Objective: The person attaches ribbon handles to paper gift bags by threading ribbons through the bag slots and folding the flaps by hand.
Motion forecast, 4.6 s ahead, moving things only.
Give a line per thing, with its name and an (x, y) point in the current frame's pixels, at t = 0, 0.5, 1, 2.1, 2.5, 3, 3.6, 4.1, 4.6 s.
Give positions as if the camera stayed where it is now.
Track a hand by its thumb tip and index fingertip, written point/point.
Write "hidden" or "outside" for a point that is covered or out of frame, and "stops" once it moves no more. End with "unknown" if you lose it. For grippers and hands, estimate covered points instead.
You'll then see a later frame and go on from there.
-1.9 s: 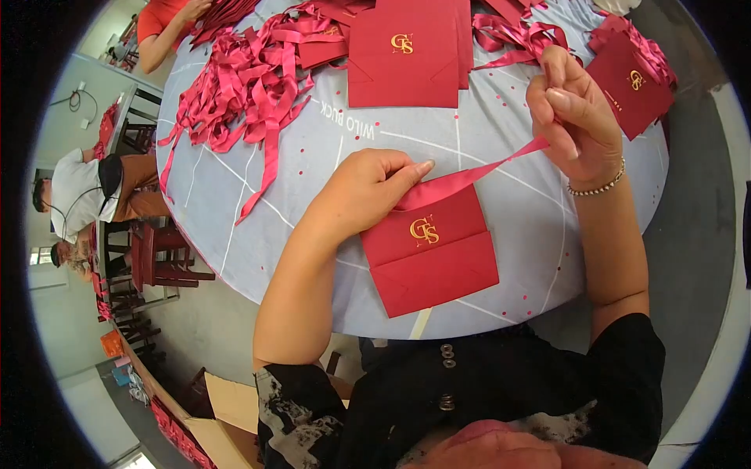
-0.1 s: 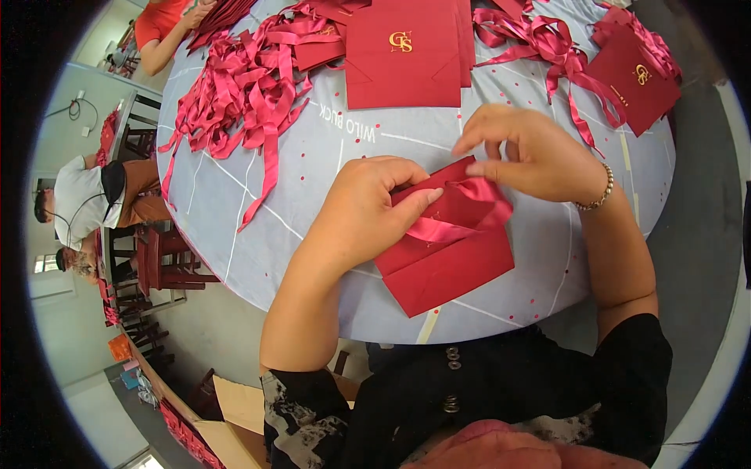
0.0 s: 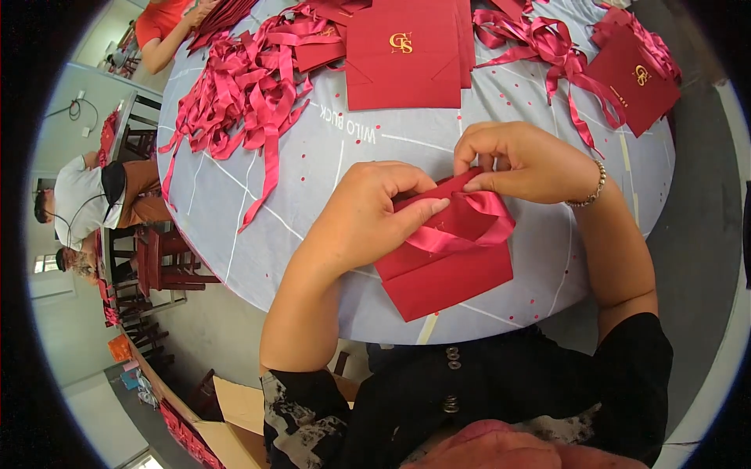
red paper gift bag with gold logo: (444, 249) (441, 273) (448, 279) (470, 286) (467, 287) (463, 290) (464, 298) (494, 268) (504, 237)
pink satin ribbon: (479, 234) (476, 265) (482, 270) (492, 275) (484, 271) (479, 280) (475, 269) (499, 223) (484, 165)
left hand: (432, 204)/(424, 199) (433, 229)/(450, 221) (445, 225)/(453, 224) (453, 248)/(473, 239) (447, 251)/(467, 236) (445, 241)/(464, 239) (430, 231)/(433, 232) (434, 203)/(426, 207) (395, 135)/(387, 124)
right hand: (477, 190)/(467, 180) (468, 221)/(468, 214) (474, 225)/(469, 219) (504, 243)/(493, 216) (487, 243)/(490, 230) (478, 236)/(485, 220) (488, 255)/(513, 204) (488, 192)/(538, 161) (504, 114)/(535, 136)

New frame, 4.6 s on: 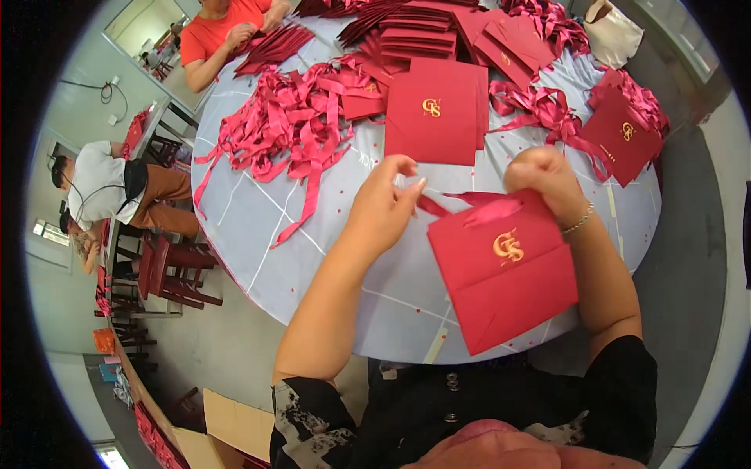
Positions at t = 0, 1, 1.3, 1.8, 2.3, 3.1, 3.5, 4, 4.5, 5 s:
red paper gift bag with gold logo: (505, 270) (422, 191) (447, 221) (459, 242) (466, 250) (470, 251) (476, 253) (475, 246) (477, 251) (491, 244)
pink satin ribbon: (490, 211) (451, 127) (475, 152) (456, 164) (456, 191) (475, 173) (478, 174) (480, 172) (492, 164) hidden
pink satin ribbon: hidden (517, 126) (531, 118) (520, 149) (521, 148) (512, 161) (515, 164) (519, 164) (519, 161) (497, 157)
left hand: (421, 183)/(416, 174) (409, 183)/(375, 141) (433, 217)/(414, 167) (442, 225)/(436, 189) (440, 235)/(435, 203) (446, 231)/(442, 202) (446, 234)/(451, 205) (443, 227)/(443, 203) (447, 230)/(444, 206) (467, 221)/(468, 202)
right hand: (508, 171)/(532, 188) (523, 145)/(515, 121) (507, 149)/(502, 141) (452, 213)/(455, 212) (468, 192)/(465, 184) (453, 212)/(457, 210) (457, 214)/(464, 215) (455, 221)/(456, 219) (457, 222)/(461, 206) (484, 199)/(479, 184)

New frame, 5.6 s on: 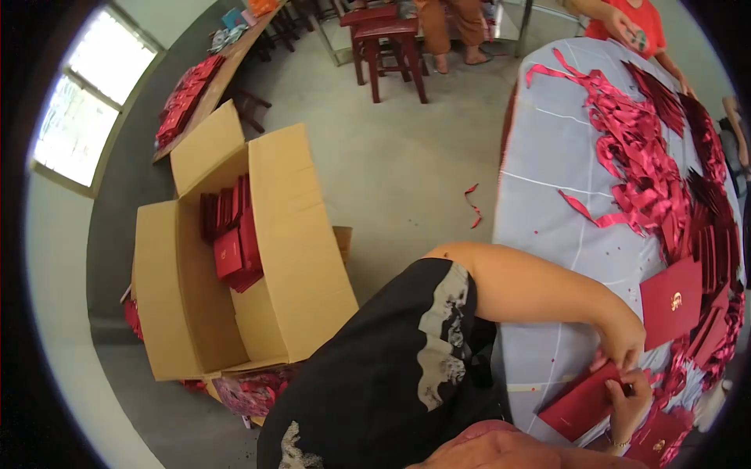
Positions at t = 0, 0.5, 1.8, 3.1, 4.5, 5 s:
red paper gift bag with gold logo: (584, 401) (570, 415) (568, 388) (590, 376) stops
pink satin ribbon: (652, 372) (648, 376) (621, 372) (609, 368) (593, 362) (589, 369)
left hand: (608, 371)/(609, 380) (590, 378)/(592, 374) (603, 361)/(595, 360) (603, 343)/(614, 343) (607, 346)/(615, 343) (601, 351)/(607, 348)
right hand: (607, 386)/(620, 385) (580, 403)/(602, 398) (619, 383)/(624, 384) (623, 368)/(621, 365) (621, 360)/(621, 364) (620, 369)/(627, 365)

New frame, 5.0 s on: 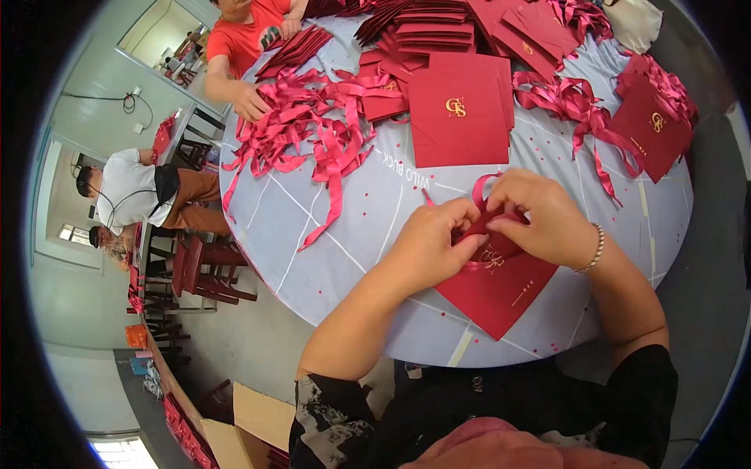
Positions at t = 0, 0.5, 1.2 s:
red paper gift bag with gold logo: (495, 270) (497, 280) (493, 298)
pink satin ribbon: (482, 184) (488, 190) (485, 202)
pink satin ribbon: (481, 265) (520, 281) (525, 305)
left hand: (474, 237)/(473, 229) (480, 252)/(475, 239) (475, 256)/(487, 249)
right hand: (500, 220)/(497, 210) (509, 235)/(495, 219) (506, 250)/(516, 235)

